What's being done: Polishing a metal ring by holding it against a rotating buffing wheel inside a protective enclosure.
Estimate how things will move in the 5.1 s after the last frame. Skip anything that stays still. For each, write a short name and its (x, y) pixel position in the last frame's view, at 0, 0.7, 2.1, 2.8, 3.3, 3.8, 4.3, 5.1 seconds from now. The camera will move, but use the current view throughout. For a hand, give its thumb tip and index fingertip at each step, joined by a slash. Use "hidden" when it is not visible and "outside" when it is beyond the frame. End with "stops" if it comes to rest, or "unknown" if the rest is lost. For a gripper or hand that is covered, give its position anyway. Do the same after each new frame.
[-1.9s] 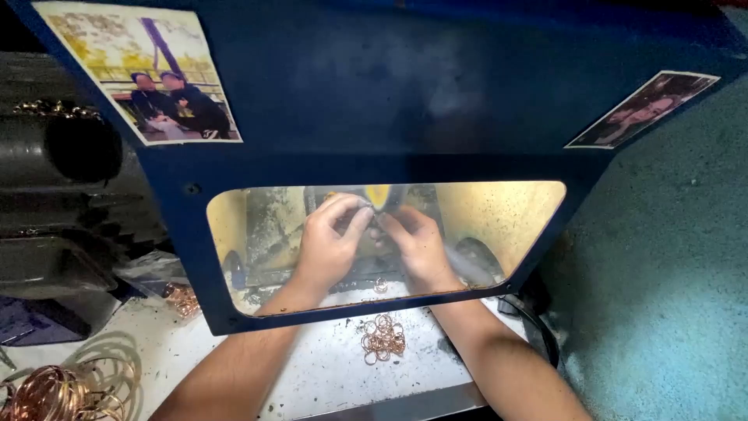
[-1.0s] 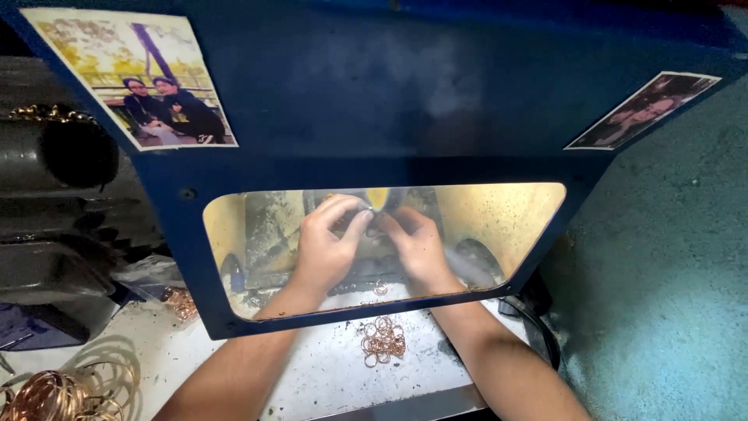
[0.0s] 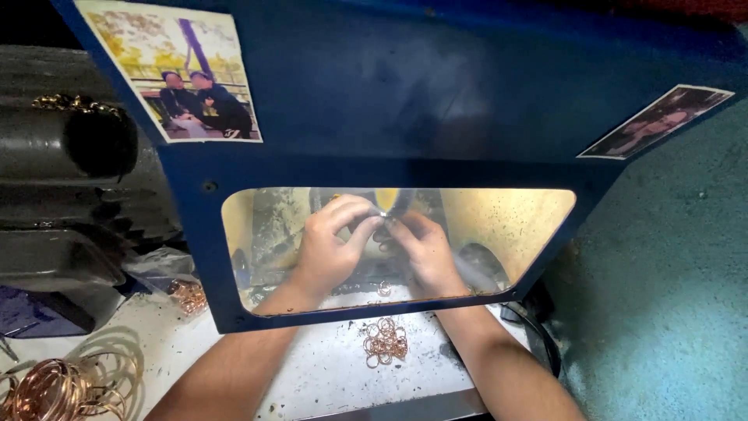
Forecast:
small copper ring: (385, 215) (384, 219) (387, 238) (385, 234) (384, 216) (384, 218) (388, 231) (390, 220)
left hand: (379, 217)/(384, 215) (378, 217)/(384, 217) (377, 242)/(380, 238) (376, 231)/(383, 228) (379, 216)/(381, 213) (376, 217)/(382, 214) (380, 226)/(383, 224) (387, 222)/(389, 220)
right hand: (378, 216)/(377, 227) (375, 227)/(375, 228) (387, 238)/(397, 237) (393, 229)/(398, 222) (379, 214)/(372, 222) (379, 219)/(376, 227) (393, 232)/(392, 225) (387, 218)/(394, 215)

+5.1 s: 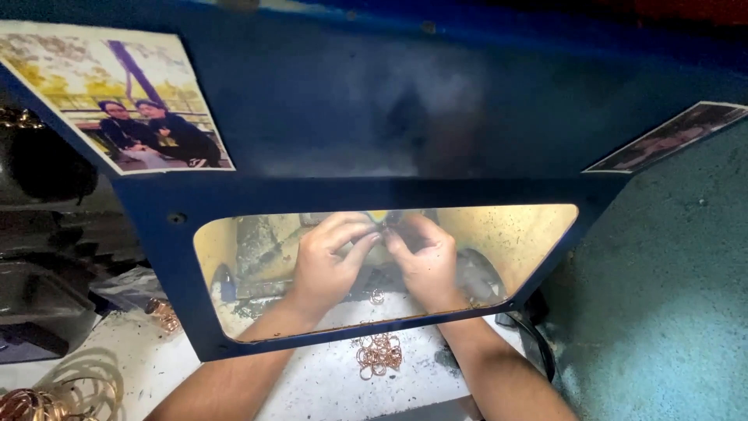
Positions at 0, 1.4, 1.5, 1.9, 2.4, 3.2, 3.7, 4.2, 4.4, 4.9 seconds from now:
left hand: (378, 232)/(380, 230) (383, 242)/(380, 228) (384, 242)/(383, 235) (386, 237)/(388, 238) (381, 235)/(385, 233) (387, 245)/(382, 234) (383, 244)/(386, 240) (383, 237)/(382, 233) stops
right hand: (378, 227)/(385, 223) (385, 240)/(389, 240) (383, 241)/(388, 241) (389, 232)/(392, 233) (388, 231)/(390, 232) (387, 245)/(388, 243) (385, 247)/(391, 246) (388, 228)/(390, 232) stops

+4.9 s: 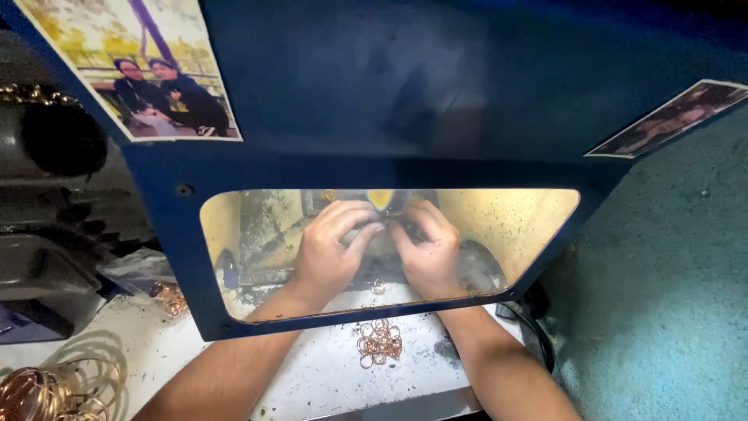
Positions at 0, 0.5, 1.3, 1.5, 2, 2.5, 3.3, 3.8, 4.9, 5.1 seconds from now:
small copper ring: (386, 215) (386, 217) (385, 221) (387, 218) (386, 216) (389, 217) (386, 216) (383, 215) (391, 234) (388, 234)
left hand: (382, 221)/(381, 220) (383, 225)/(381, 221) (381, 226)/(384, 220) (381, 223)/(385, 219) (377, 220)/(380, 217) (382, 223)/(384, 220) (380, 220)/(384, 217) (376, 217)/(381, 217) (386, 239)/(383, 219) (381, 232)/(384, 225)
right hand: (387, 215)/(391, 216) (387, 219)/(389, 218) (386, 224)/(391, 217) (386, 221)/(392, 217) (385, 219)/(390, 216) (386, 222)/(394, 215) (386, 219)/(394, 214) (380, 219)/(388, 212) (390, 236)/(395, 230) (388, 235)/(391, 228)

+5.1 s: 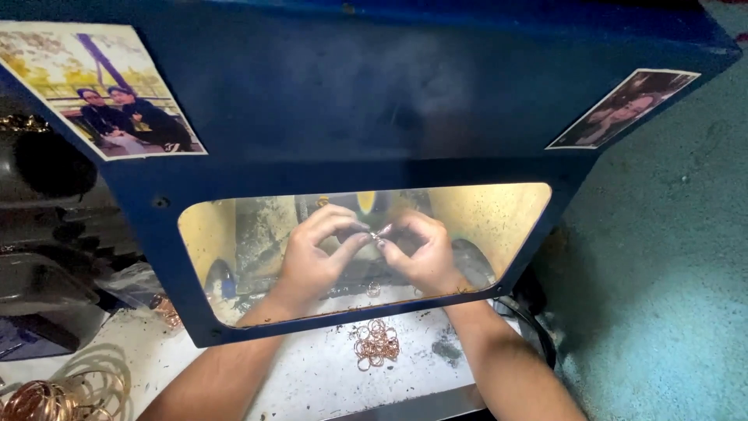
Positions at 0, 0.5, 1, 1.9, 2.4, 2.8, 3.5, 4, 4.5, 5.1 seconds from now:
small copper ring: (375, 236) (369, 218) (363, 223) (371, 256) (377, 274) hidden hidden hidden hidden hidden
green polishing compound block: (370, 220) (370, 220) (370, 220) (370, 220) (370, 220) (370, 220) (370, 220) (370, 220) (353, 219) (364, 234)
left hand: (368, 235)/(369, 227) (364, 219)/(364, 219) (356, 223)/(356, 217) (360, 236)/(357, 224) (357, 225)/(356, 227) (358, 225)/(355, 226) (359, 225)/(357, 225) (365, 242)/(365, 232) (328, 201)/(320, 196) (323, 196)/(317, 196)
right hand: (376, 237)/(379, 230) (367, 227)/(366, 223) (362, 225)/(367, 224) (374, 257)/(375, 249) (381, 274)/(376, 265) (366, 327)/(369, 321) (360, 322)/(354, 315) (364, 252)/(368, 244) (374, 239)/(373, 222) (372, 254)/(374, 220)

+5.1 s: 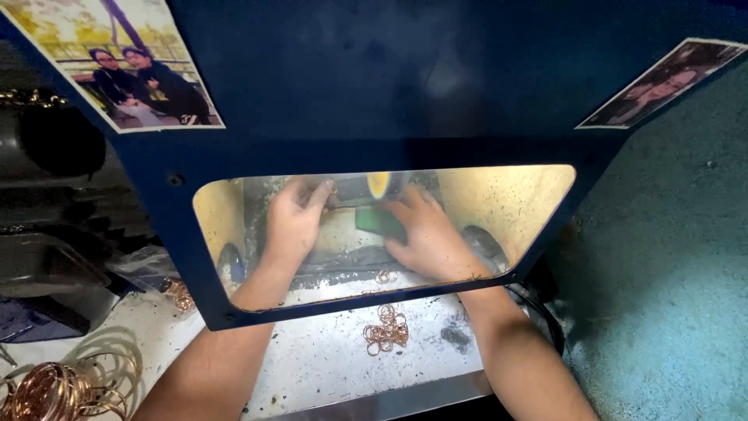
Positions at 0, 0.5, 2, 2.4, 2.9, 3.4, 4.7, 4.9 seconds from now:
green polishing compound block: (376, 220) (391, 224) (376, 226) hidden hidden hidden hidden hidden
left hand: (333, 182)/(327, 182) (338, 185)/(332, 180) (350, 192)/(341, 184) (374, 213)/(372, 203) (377, 207)/(377, 200) (379, 202)/(379, 193) (374, 200)/(378, 193) (373, 198)/(374, 192)
right hand: (384, 240)/(385, 206) (373, 227)/(371, 207) (365, 232)/(374, 213) (381, 217)/(381, 205) (383, 206)/(381, 205) (375, 201)/(372, 210) (368, 206)/(371, 214) (367, 205)/(370, 214)

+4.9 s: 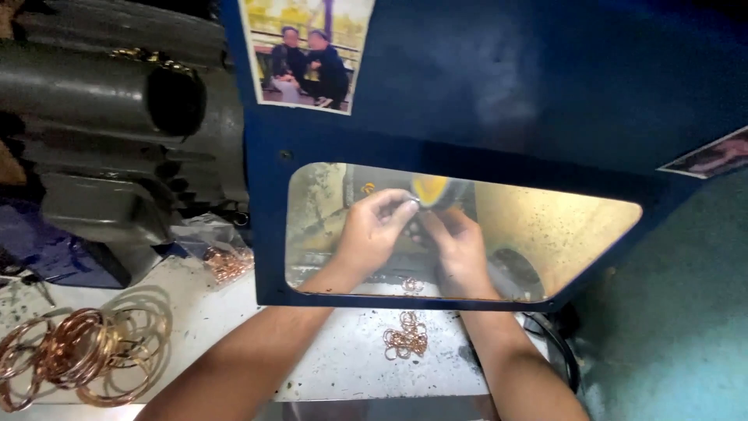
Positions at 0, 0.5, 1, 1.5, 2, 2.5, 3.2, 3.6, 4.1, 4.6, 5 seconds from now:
small copper ring: (421, 207) (424, 209) (424, 214) (420, 216) (422, 209) (419, 211) (419, 207) (425, 223) (422, 225) (430, 213) (430, 215)
left hand: (417, 206)/(418, 199) (417, 210)/(418, 204) (420, 210)/(423, 206) (417, 219)/(415, 210) (419, 209)/(419, 205) (415, 210)/(417, 203) (419, 207)/(417, 202) (422, 217)/(429, 215) (415, 214)/(422, 218) (425, 219)/(430, 213) (426, 220)/(432, 216)
right hand: (410, 211)/(409, 220) (417, 214)/(415, 222) (419, 216)/(420, 219) (422, 224)/(425, 217) (415, 209)/(409, 216) (418, 213)/(416, 215) (415, 208)/(411, 219) (427, 227)/(427, 223) (419, 231)/(422, 219) (425, 216)/(427, 211) (428, 218)/(433, 217)

